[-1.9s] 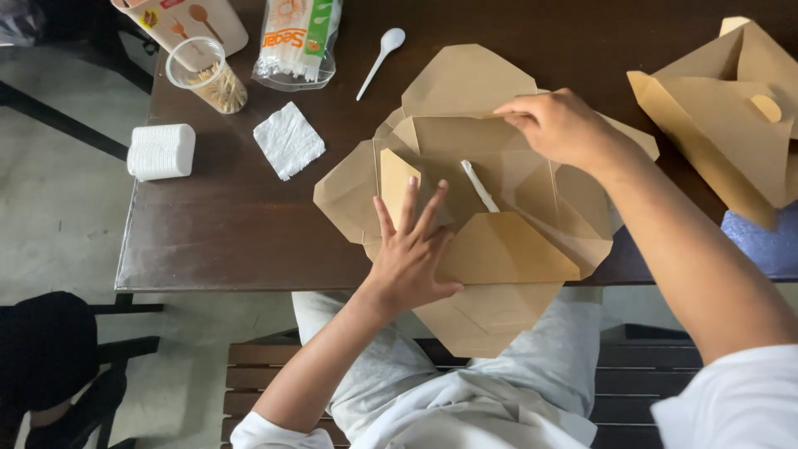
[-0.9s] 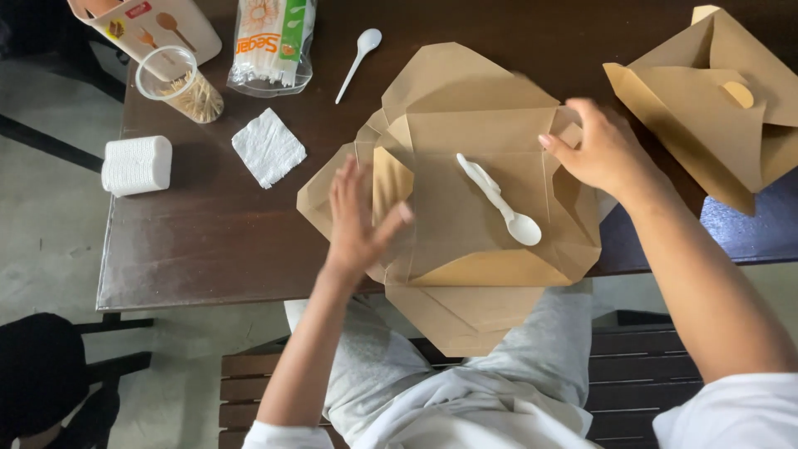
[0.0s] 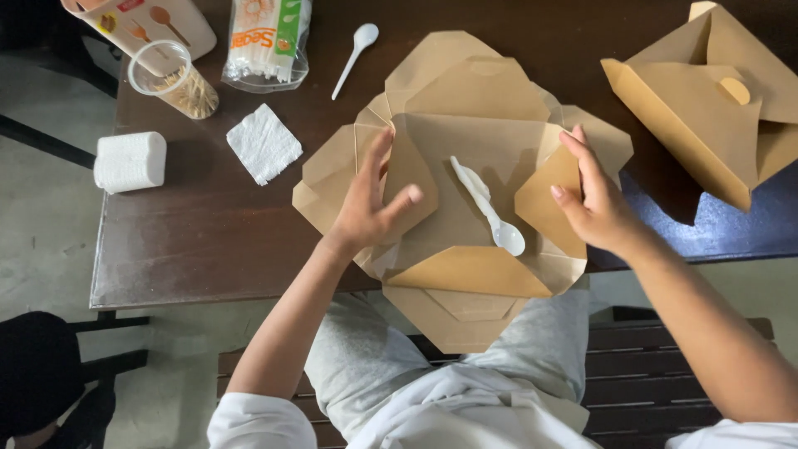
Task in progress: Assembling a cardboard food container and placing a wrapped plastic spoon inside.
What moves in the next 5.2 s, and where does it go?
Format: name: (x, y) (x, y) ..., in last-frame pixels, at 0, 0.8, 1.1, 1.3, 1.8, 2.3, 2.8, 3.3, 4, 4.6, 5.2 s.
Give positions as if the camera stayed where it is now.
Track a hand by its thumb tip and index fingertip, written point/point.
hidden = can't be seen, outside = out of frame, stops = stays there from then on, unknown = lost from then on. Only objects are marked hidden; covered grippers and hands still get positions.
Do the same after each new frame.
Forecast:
folded brown cardboard food box: (480, 193) (479, 206) (481, 207) (481, 207) (480, 203) (477, 198) (468, 195) (471, 185) (476, 187) (481, 188) (487, 218)
left hand: (416, 188)/(389, 130) (392, 317)/(405, 242) (365, 273)/(391, 235) (369, 255)/(387, 233) (382, 304)/(395, 239) (381, 275)/(395, 240) (381, 287)/(387, 248) (395, 270)/(378, 181) (423, 270)/(412, 205) (423, 267)/(410, 219) (443, 280)/(423, 204)
right hand: (558, 186)/(564, 136) (568, 323)/(542, 255) (588, 294)/(549, 251) (593, 267)/(549, 251) (585, 283)/(547, 257) (581, 307)/(549, 269) (575, 268)/(581, 269) (555, 246)/(561, 209) (579, 199)/(585, 162) (515, 106)/(527, 111) (540, 186)/(529, 175)

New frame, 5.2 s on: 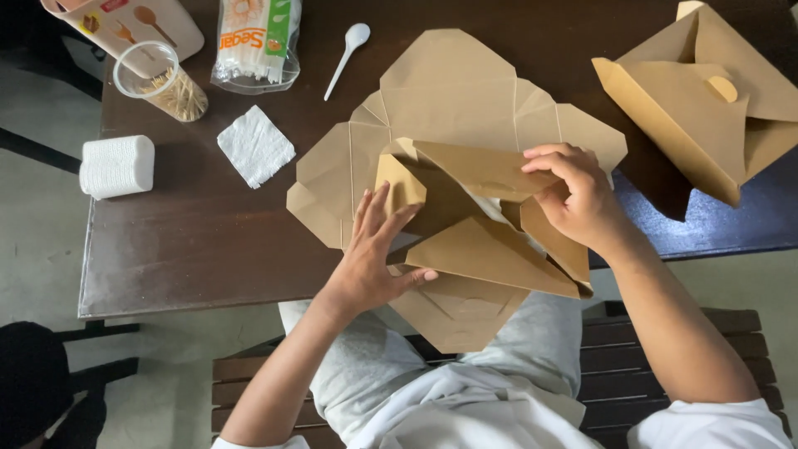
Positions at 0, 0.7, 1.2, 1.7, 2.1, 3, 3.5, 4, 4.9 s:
folded brown cardboard food box: (484, 218) (489, 239) (484, 240) (465, 250) (450, 259) (444, 252) (447, 258) (451, 263) (458, 271)
left hand: (442, 282)/(419, 205) (469, 319)/(445, 236) (459, 289)/(444, 262) (442, 285)/(437, 262) (430, 270)/(431, 261) (442, 245)/(436, 244) (448, 255)/(440, 248) (452, 259)/(445, 254) (453, 259)/(448, 252)
right hand: (536, 186)/(525, 175) (520, 180)/(521, 179) (517, 185)/(507, 175) (496, 206)/(478, 199) (498, 219)/(475, 208) (475, 232)/(482, 247) (469, 249)/(484, 261) (469, 248)/(489, 264) (481, 264)/(489, 276)

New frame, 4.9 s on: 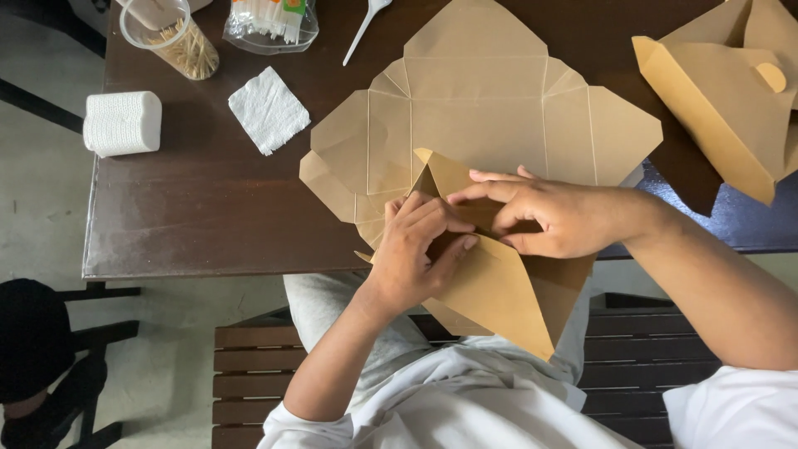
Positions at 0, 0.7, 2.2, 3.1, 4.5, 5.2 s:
folded brown cardboard food box: (480, 252) (477, 254) (475, 236) (480, 239) (469, 238) (475, 220)
left hand: (476, 239)/(471, 231) (478, 237)/(469, 227) (449, 240)/(435, 229) (453, 233)/(455, 224) (458, 235)/(455, 180) (468, 225)/(464, 165)
right hand: (505, 246)/(510, 259) (483, 253)/(523, 266) (483, 238)/(483, 246) (493, 240)/(490, 223) (509, 239)/(537, 252) (498, 237)/(522, 159)

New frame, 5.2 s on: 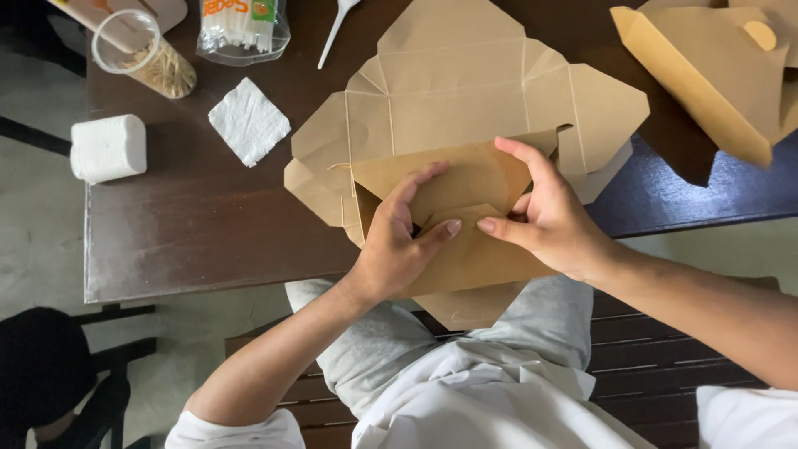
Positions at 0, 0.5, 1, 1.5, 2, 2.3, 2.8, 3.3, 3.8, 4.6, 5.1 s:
folded brown cardboard food box: (461, 215) (502, 161) (653, 90) (768, 35) (780, 27) outside stops
flat brown cardboard box blank: (461, 131) (461, 131) (461, 131) (461, 131) (461, 131) (461, 131) (484, 167) (468, 178) (447, 191) (461, 197) (464, 188)
left hand: (451, 221)/(442, 161) (477, 224)/(441, 125) (340, 133)/(342, 133) (341, 146)/(343, 146) (337, 151)/(340, 144) (329, 154)/(318, 134) (324, 154)/(300, 122) (322, 156)/(303, 127) (332, 185)/(290, 145) (345, 192)/(321, 157) (417, 165)/(405, 126)
right hand: (485, 230)/(503, 149) (536, 160)/(568, 70) unknown

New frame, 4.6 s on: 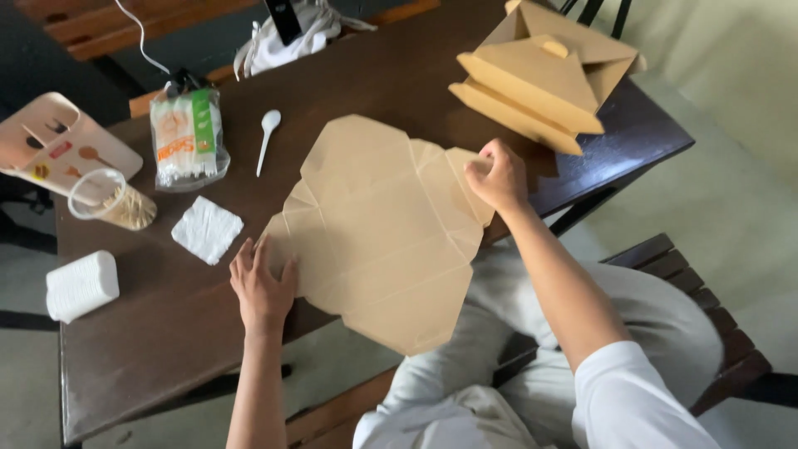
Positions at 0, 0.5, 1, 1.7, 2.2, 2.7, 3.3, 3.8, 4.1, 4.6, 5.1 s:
left hand: (295, 259)/(269, 238) (345, 221)/(328, 196) (431, 198)/(425, 169) (420, 178)/(421, 154) (428, 196)/(434, 170) stops
right hand: (468, 167)/(483, 157) (469, 172)/(480, 153) (489, 158)/(493, 133) (431, 220)/(426, 205) (443, 219)/(442, 184) (420, 215)/(435, 165) (452, 230)/(449, 196) (448, 218)/(443, 186) (437, 189)/(434, 157) (438, 181)/(437, 152) (437, 186)/(436, 159)

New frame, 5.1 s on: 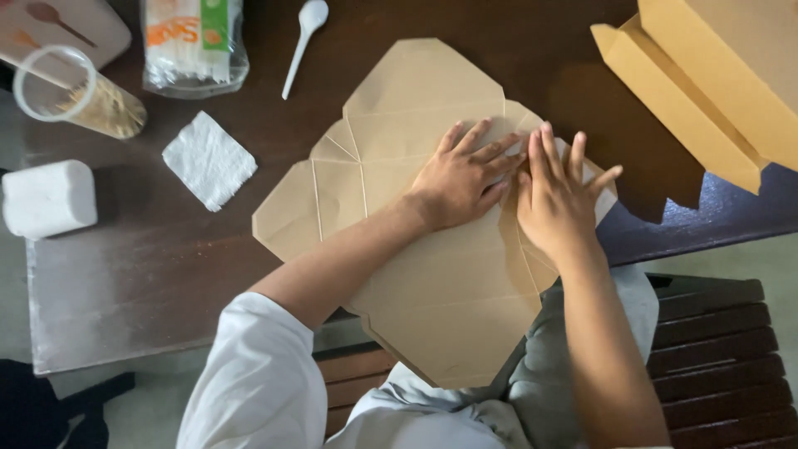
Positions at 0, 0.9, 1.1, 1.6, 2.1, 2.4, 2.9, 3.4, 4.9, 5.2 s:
right hand: (523, 183)/(534, 141) (509, 234)/(535, 187) (517, 219)/(539, 173) (519, 246)/(538, 203) (518, 237)/(538, 192) (519, 197)/(539, 153) (526, 230)/(538, 189) (529, 266)/(539, 227) (541, 182)/(544, 151) (541, 262)/(541, 227)

